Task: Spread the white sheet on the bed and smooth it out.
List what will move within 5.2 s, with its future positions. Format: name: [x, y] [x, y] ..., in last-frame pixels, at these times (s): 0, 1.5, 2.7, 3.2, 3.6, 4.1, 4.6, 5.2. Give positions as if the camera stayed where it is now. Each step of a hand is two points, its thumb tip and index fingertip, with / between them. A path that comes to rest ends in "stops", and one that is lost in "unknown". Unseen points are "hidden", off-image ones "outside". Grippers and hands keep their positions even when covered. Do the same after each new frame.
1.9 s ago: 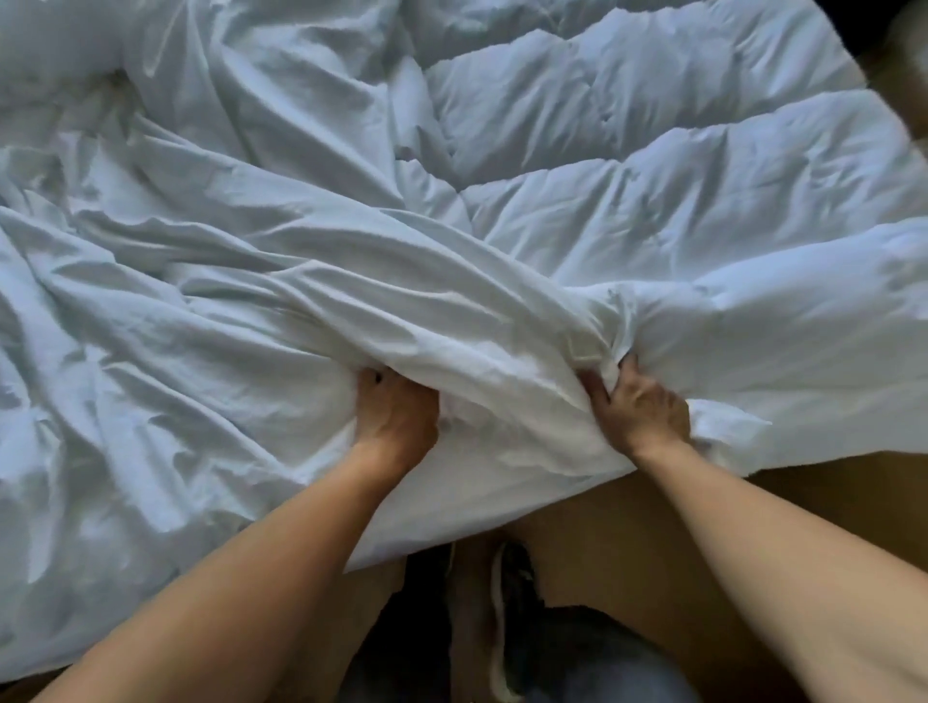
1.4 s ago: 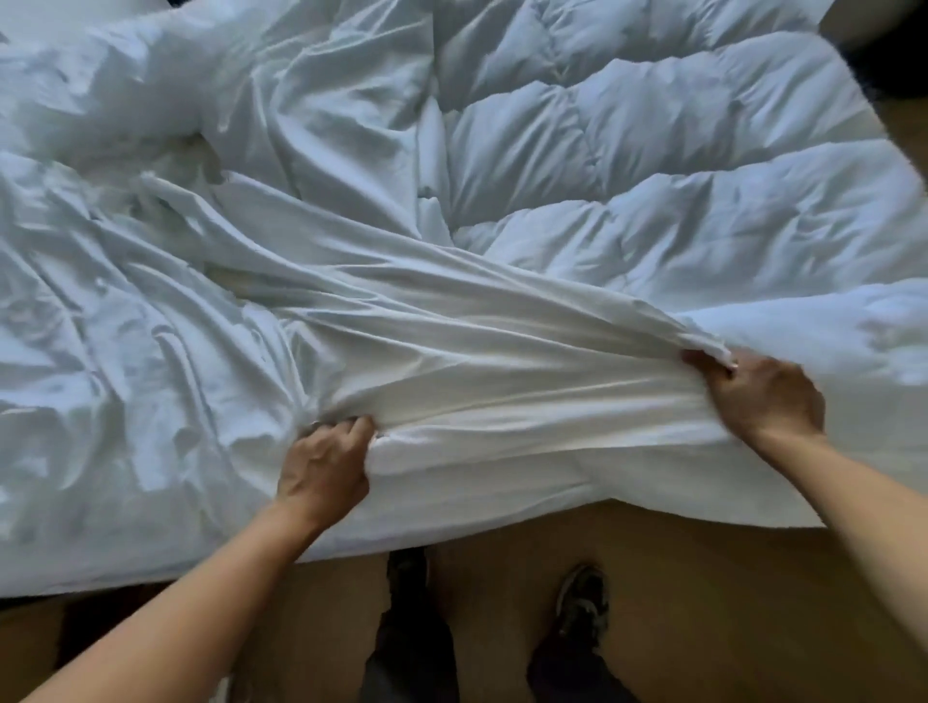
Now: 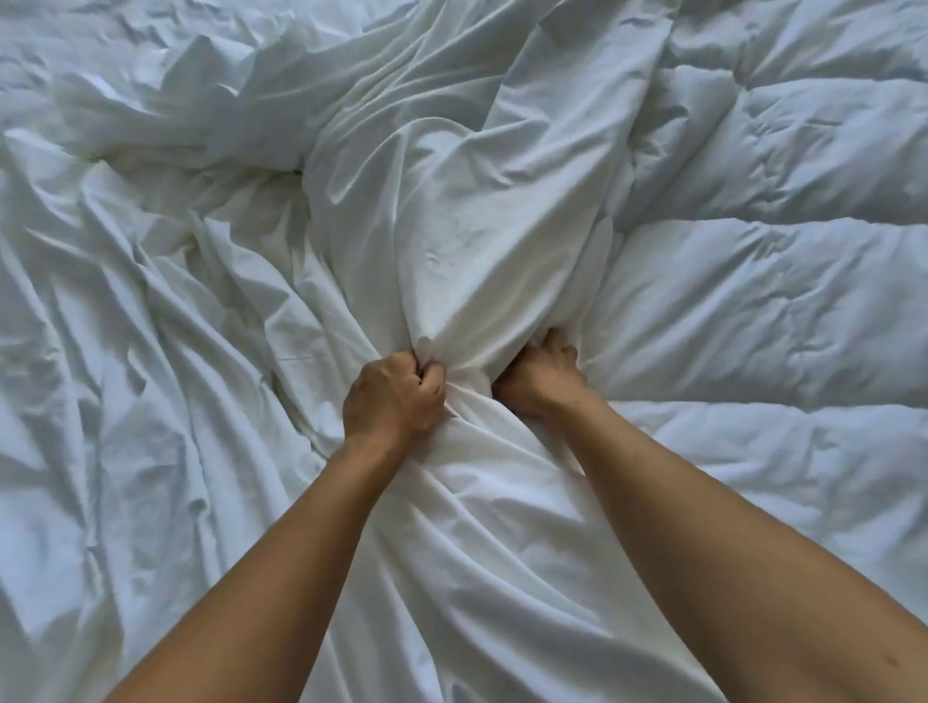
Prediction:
white sheet: [341, 341] [374, 312] [442, 382] [498, 418] [541, 438] [600, 497] [583, 603] [651, 634]
left hand: [429, 357]/[421, 389] [533, 350]/[512, 294] [544, 456]/[481, 371] [594, 367]/[586, 355] [782, 636]/[744, 561] [729, 656]/[720, 605] outside/[719, 648] outside
right hand: [480, 379]/[512, 339] [536, 372]/[545, 370] [840, 412]/[858, 427] [761, 490]/[747, 472] [803, 527]/[779, 547] [921, 625]/[902, 616] outside outside

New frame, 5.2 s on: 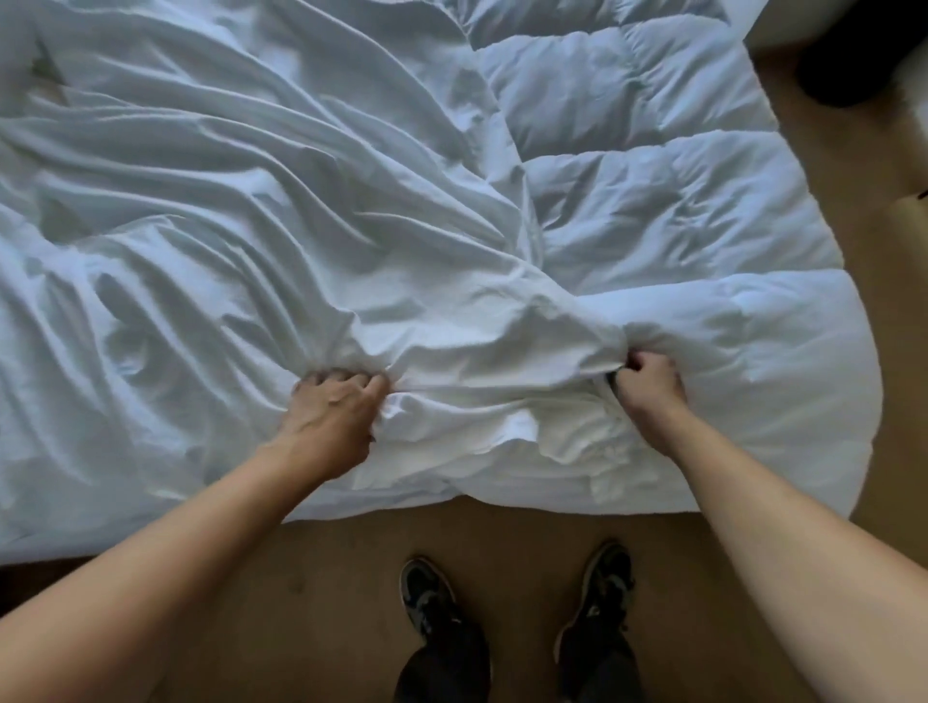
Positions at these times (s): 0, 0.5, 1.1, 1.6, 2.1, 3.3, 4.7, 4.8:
white sheet: [268, 268] [270, 265] [258, 259] [254, 252] [304, 231] [304, 224] [273, 203] [273, 203]
left hand: [366, 425]/[384, 387] [414, 400]/[423, 368] [404, 438]/[432, 417] [512, 180]/[482, 193] [597, 228]/[612, 230] [479, 294]/[469, 277] outside outside
right hand: [609, 370]/[598, 376] [471, 371]/[469, 369] [565, 296]/[562, 303] [565, 273]/[565, 274] [578, 149]/[581, 174] [531, 270]/[546, 233] outside unknown

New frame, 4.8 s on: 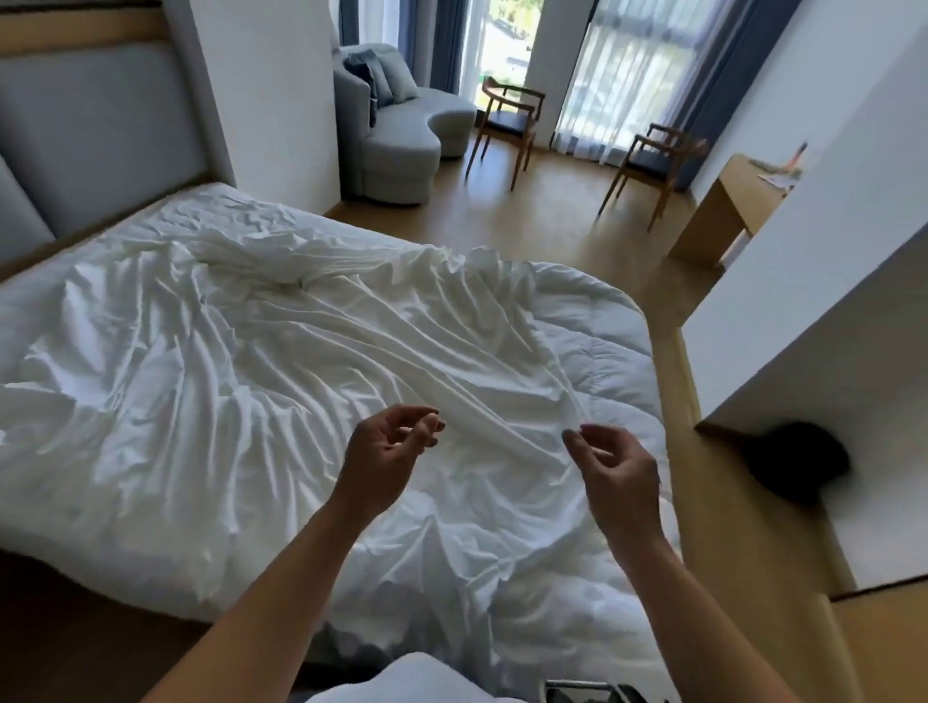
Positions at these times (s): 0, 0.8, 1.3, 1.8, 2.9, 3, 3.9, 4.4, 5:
white sheet: [297, 399] [297, 399] [297, 399] [297, 399] [297, 399] [297, 399] [297, 399] [487, 262] [453, 260]
left hand: [430, 420]/[435, 416] [734, 680]/[733, 660] outside [869, 462]/[859, 452] [710, 257]/[706, 251] [692, 237]/[685, 234] [611, 209]/[604, 212] [523, 266]/[516, 275] [531, 259]/[535, 269]
right hand: [566, 433]/[578, 430] outside outside outside [738, 243]/[739, 238] [717, 223]/[717, 219] [606, 185]/[603, 184] [533, 216]/[529, 227] [495, 254]/[491, 271]

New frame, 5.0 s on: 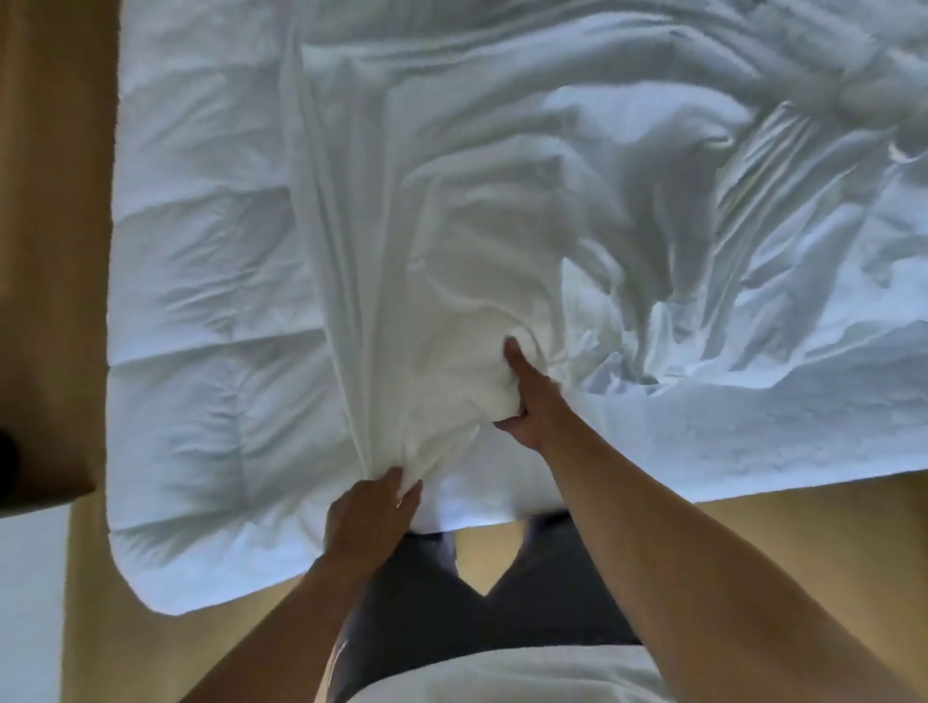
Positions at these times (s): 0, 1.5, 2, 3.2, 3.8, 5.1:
white sheet: [580, 203] [511, 245] [587, 255] [666, 130] [758, 139] outside
left hand: [417, 482]/[400, 478] [374, 464]/[369, 472] [534, 367]/[528, 333] [767, 318]/[741, 271] [723, 346]/[714, 336] outside
right hand: [502, 338]/[496, 354] [462, 494]/[449, 498] [613, 378]/[617, 386] [815, 309]/[819, 327] [843, 257]/[833, 286] outside

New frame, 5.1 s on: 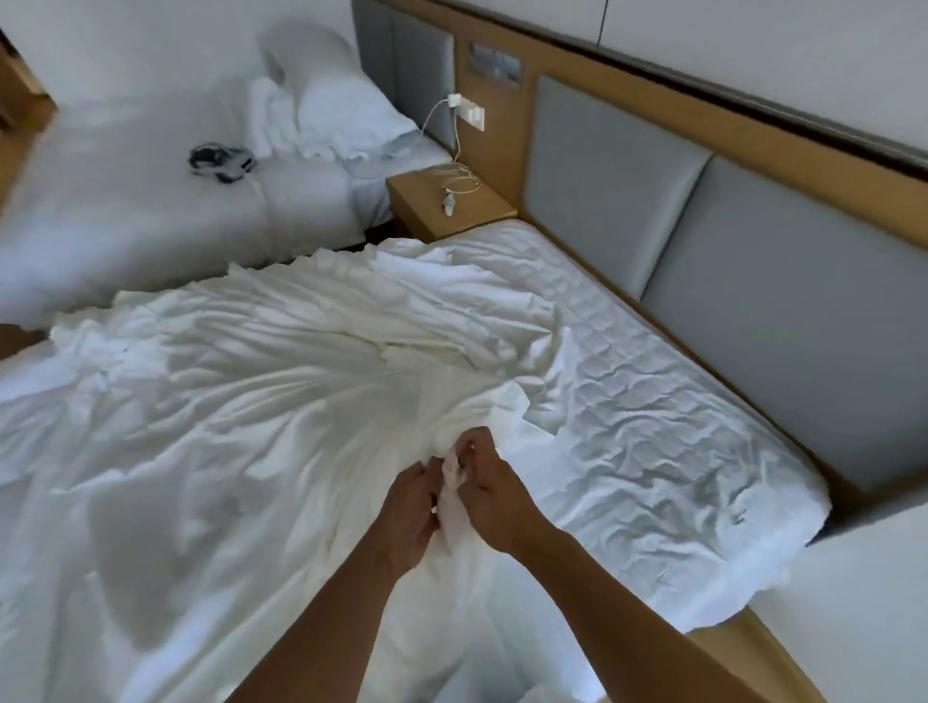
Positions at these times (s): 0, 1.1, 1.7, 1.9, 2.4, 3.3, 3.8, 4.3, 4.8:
white sheet: [297, 435] [277, 442] [298, 425] [299, 421] [285, 422] [297, 427] [301, 432] [305, 424] [298, 423]
left hand: [438, 458]/[472, 465] [404, 452]/[416, 465] [369, 527]/[372, 528] [377, 446]/[388, 433] [410, 425]/[410, 421] [413, 456]/[399, 454] [408, 448]/[402, 440] [403, 426]/[395, 439] [387, 411]/[371, 424]
right hand: [464, 479]/[458, 460] [417, 459]/[401, 471] [446, 401]/[429, 407] [434, 406]/[414, 417] [422, 417]/[409, 432] [432, 411]/[415, 430] [434, 403]/[405, 423] [437, 434]/[430, 457] [426, 409]/[404, 434]

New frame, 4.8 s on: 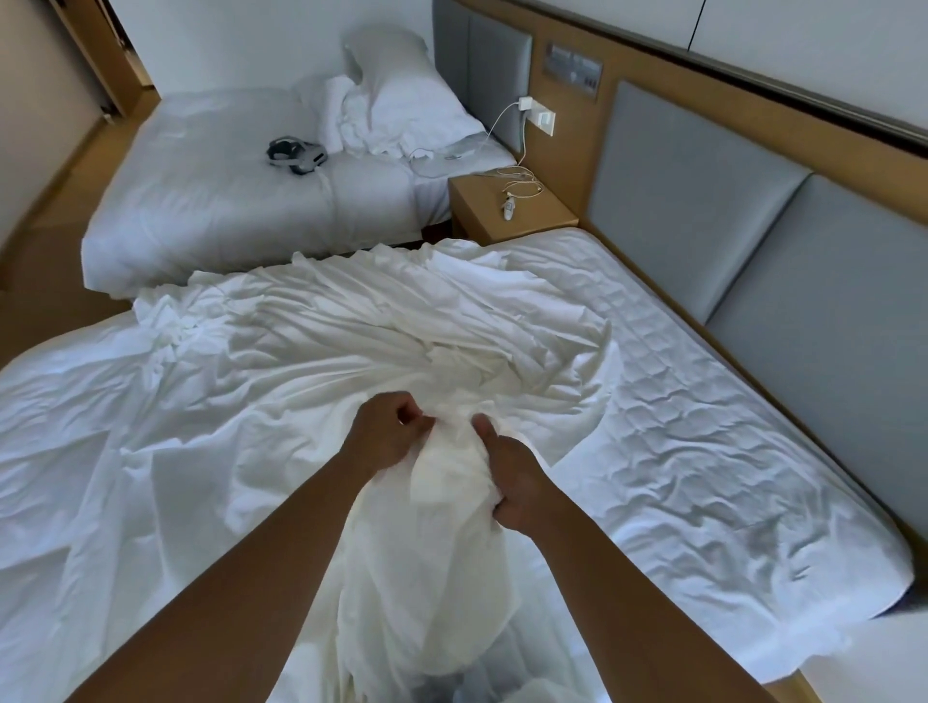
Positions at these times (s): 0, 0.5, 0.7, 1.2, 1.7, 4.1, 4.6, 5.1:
white sheet: [348, 420] [344, 418] [348, 425] [343, 434] [392, 443] [317, 461] [305, 478] [258, 523]
left hand: [434, 417]/[418, 429] [460, 464]/[464, 470] [482, 483]/[471, 504] [491, 516]/[472, 526] [437, 513]/[433, 519] [239, 517]/[253, 500] [241, 525]/[225, 519] [194, 636]/[194, 589]
right hand: [475, 420]/[449, 443] [464, 439]/[455, 446] [527, 417]/[500, 465] [507, 538]/[507, 537] [577, 562]/[590, 568] [396, 576]/[402, 572] outside/[345, 686] [228, 670]/[266, 656]

